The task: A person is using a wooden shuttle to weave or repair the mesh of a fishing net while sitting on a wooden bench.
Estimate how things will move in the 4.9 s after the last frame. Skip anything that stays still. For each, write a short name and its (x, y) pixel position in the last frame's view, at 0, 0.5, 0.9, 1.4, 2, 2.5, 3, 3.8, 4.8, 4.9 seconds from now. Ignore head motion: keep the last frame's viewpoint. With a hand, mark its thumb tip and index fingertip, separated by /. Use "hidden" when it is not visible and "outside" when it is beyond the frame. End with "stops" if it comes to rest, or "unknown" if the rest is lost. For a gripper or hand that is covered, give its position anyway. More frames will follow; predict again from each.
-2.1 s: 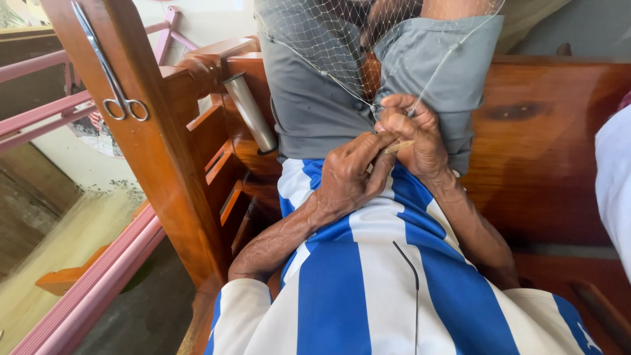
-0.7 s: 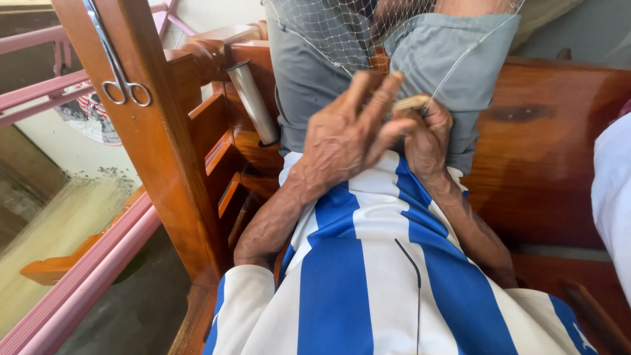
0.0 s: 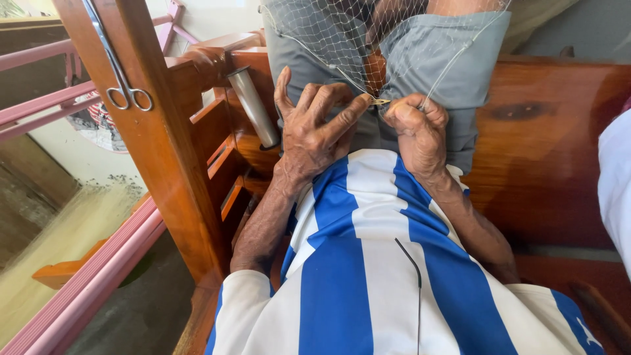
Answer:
wooden netting shuttle: (373, 102) (391, 115) (392, 130) (358, 142) (371, 154) (307, 136) (285, 125) (447, 158) (408, 32) (378, 66)
fishing net with weighted line: (363, 41) (365, 45) (366, 45) (364, 48) (362, 44) (364, 34) (367, 37) (376, 32) (390, 1) (384, 20)
left hand: (351, 104)/(367, 95) (376, 116)/(384, 102) (395, 140)/(400, 135) (362, 153)/(364, 130) (375, 151)/(386, 145) (317, 141)/(325, 144) (287, 134)/(288, 141) (439, 154)/(442, 139) (382, 45)/(406, 18) (344, 67)/(374, 48)
right hand: (401, 110)/(393, 116) (388, 119)/(383, 118) (385, 113)/(380, 114) (390, 114)/(383, 114) (415, 88)/(385, 79) (406, 80)/(393, 63) (371, 84)/(355, 62) (411, 77)/(398, 78) (402, 71)/(408, 93) (399, 74)/(399, 89)

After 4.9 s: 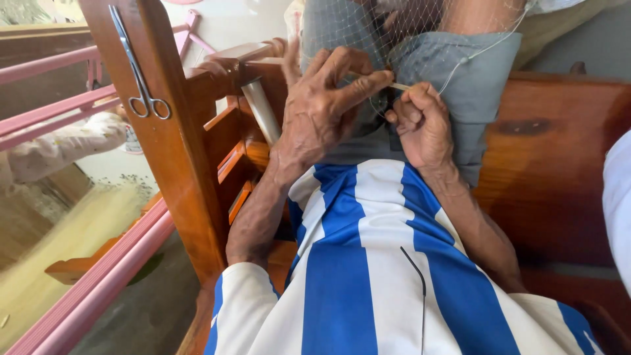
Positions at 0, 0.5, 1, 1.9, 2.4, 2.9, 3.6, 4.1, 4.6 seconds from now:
wooden netting shuttle: (392, 85) (394, 83) (393, 122) (391, 184) (405, 206) (484, 217) (388, 105) (398, 108) (394, 120)
fishing net with weighted line: (399, 39) (412, 35) (404, 18) (406, 34) (415, 45) (413, 45) (415, 51) (417, 51) (412, 42)
left hand: (359, 83)/(390, 68) (376, 71)/(388, 77) (389, 102)/(394, 97) (383, 177)/(400, 174) (389, 205)/(402, 198) (456, 217)/(463, 206) (373, 103)/(386, 102) (378, 99)/(392, 105) (382, 113)/(423, 97)
right hand: (412, 91)/(411, 105) (412, 94)/(410, 108) (405, 91)/(418, 109) (408, 86)/(401, 88) (411, 94)/(401, 97) (411, 102)/(401, 104) (415, 104)/(410, 117) (417, 109)/(416, 125) (406, 108)/(417, 129)

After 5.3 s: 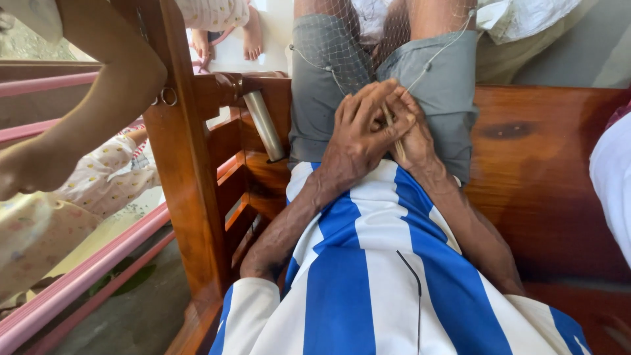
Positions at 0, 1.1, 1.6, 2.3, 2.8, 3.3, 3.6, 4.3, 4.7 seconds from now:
wooden netting shuttle: (392, 130) hidden (364, 136) (366, 81) (385, 98) (343, 69) (340, 77) (349, 107) (354, 127)
fishing net with weighted line: (380, 47) (370, 60) (370, 68) (378, 35) (376, 30) (370, 23) (370, 23) (364, 39) (365, 47)
left hand: (400, 134)/(413, 125) (384, 144)/(391, 130) (376, 145)/(385, 139) (388, 105)/(393, 106) (377, 87)/(374, 92) (358, 76)/(351, 82) (363, 88)/(361, 91) (366, 108)/(368, 103) (370, 118)/(371, 109)
right hand: (388, 95)/(382, 98) (393, 108)/(388, 116) (386, 108)/(384, 115) (386, 110)/(385, 109) (386, 102)/(387, 107) (353, 55)/(350, 60) (354, 56)/(349, 63) (375, 72)/(364, 71) (382, 86)/(375, 88)

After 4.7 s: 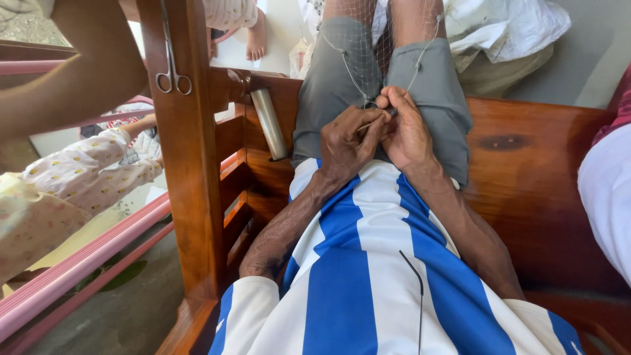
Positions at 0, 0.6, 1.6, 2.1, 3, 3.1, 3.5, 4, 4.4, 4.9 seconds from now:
wooden netting shuttle: (367, 125) (370, 127) (374, 122) (360, 123) (349, 125) (352, 125) (354, 126) (355, 124) (353, 127) (344, 131)
fishing net with weighted line: (380, 49) (382, 65) (381, 75) (383, 76) (383, 79) (381, 79) (384, 81) (383, 80) (385, 83) (384, 88)
left hand: (382, 117)/(385, 108) (386, 121)/(391, 116) (379, 112)/(382, 112) (393, 135)/(392, 121) (392, 137)/(389, 131) (398, 140)/(394, 131) (397, 135)/(398, 130) (395, 138)/(393, 135) (392, 143)/(390, 139) (382, 135)/(384, 131)
right hand: (392, 89)/(384, 91) (388, 119)/(386, 111) (388, 137)/(387, 134) (407, 132)/(396, 133) (402, 117)/(393, 119) (402, 119)/(394, 120) (405, 122)/(399, 123) (401, 124)/(396, 133) (401, 124)/(397, 130) (409, 124)/(403, 126)

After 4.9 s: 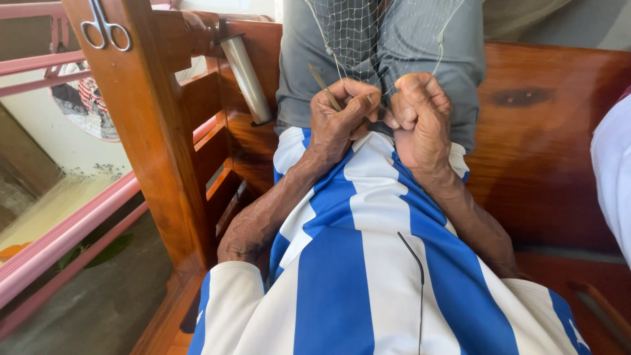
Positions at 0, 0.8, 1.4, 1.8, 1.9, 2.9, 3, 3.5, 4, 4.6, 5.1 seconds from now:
wooden netting shuttle: (327, 93) (410, 158) (578, 189) (579, 158) (575, 145) (386, 52) (378, 51) (356, 49) (382, 51) (386, 51) (388, 54)
fishing net with weighted line: (377, 35) (379, 28) (373, 18) (374, 10) (377, 6) outside outside (374, 4) (376, 4) (378, 3) (381, 3)
left hand: (373, 98)/(376, 92) (413, 155)/(424, 142) (578, 193)/(555, 161) (575, 161)/(550, 139) (571, 148)/(547, 126) (370, 50)/(411, 40) (365, 52)/(399, 39) (360, 56)/(374, 45) (368, 57)/(382, 50) (374, 47)/(387, 47) (378, 47)/(382, 49)
right hand: (406, 83)/(400, 85) (420, 72)/(414, 85) (420, 65)/(412, 73) (418, 58)/(407, 64) (410, 63)/(409, 62) (409, 66)/(410, 76) (406, 66)/(411, 78) (403, 70)/(406, 81) (403, 75)/(408, 82) stops

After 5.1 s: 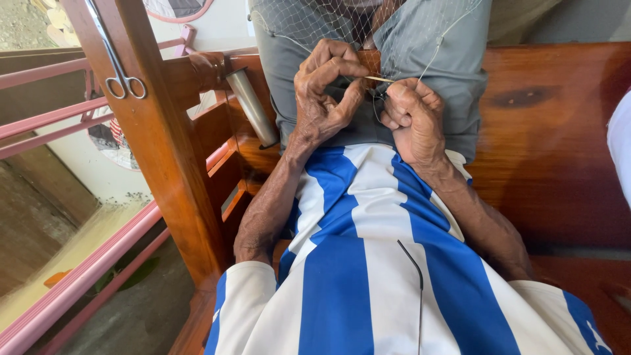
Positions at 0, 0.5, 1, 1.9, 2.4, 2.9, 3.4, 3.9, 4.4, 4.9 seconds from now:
wooden netting shuttle: (371, 78) (375, 76) (401, 87) (356, 110) (334, 122) (363, 159) (394, 200) (428, 243) (285, 131) (396, 138)
fishing net with weighted line: (363, 32) (361, 26) (357, 20) (358, 42) (362, 43) (363, 45) (365, 47) (362, 48) (363, 40) (470, 71)
left hand: (361, 73)/(364, 75) (369, 75)/(373, 71) (404, 87)/(414, 77) (331, 101)/(340, 91) (365, 110)/(369, 109) (375, 98)/(364, 110) (331, 120)/(351, 87) (444, 230)/(477, 203) (298, 123)/(304, 92) (403, 148)/(400, 165)
right hand: (393, 89)/(399, 101) (390, 90)/(395, 99) (390, 92)/(384, 89) (391, 79)/(382, 79) (398, 84)/(392, 83) (399, 86)/(394, 89) (407, 80)/(405, 94) (392, 93)/(392, 91) (391, 95)/(394, 92) (480, 135)/(484, 136)

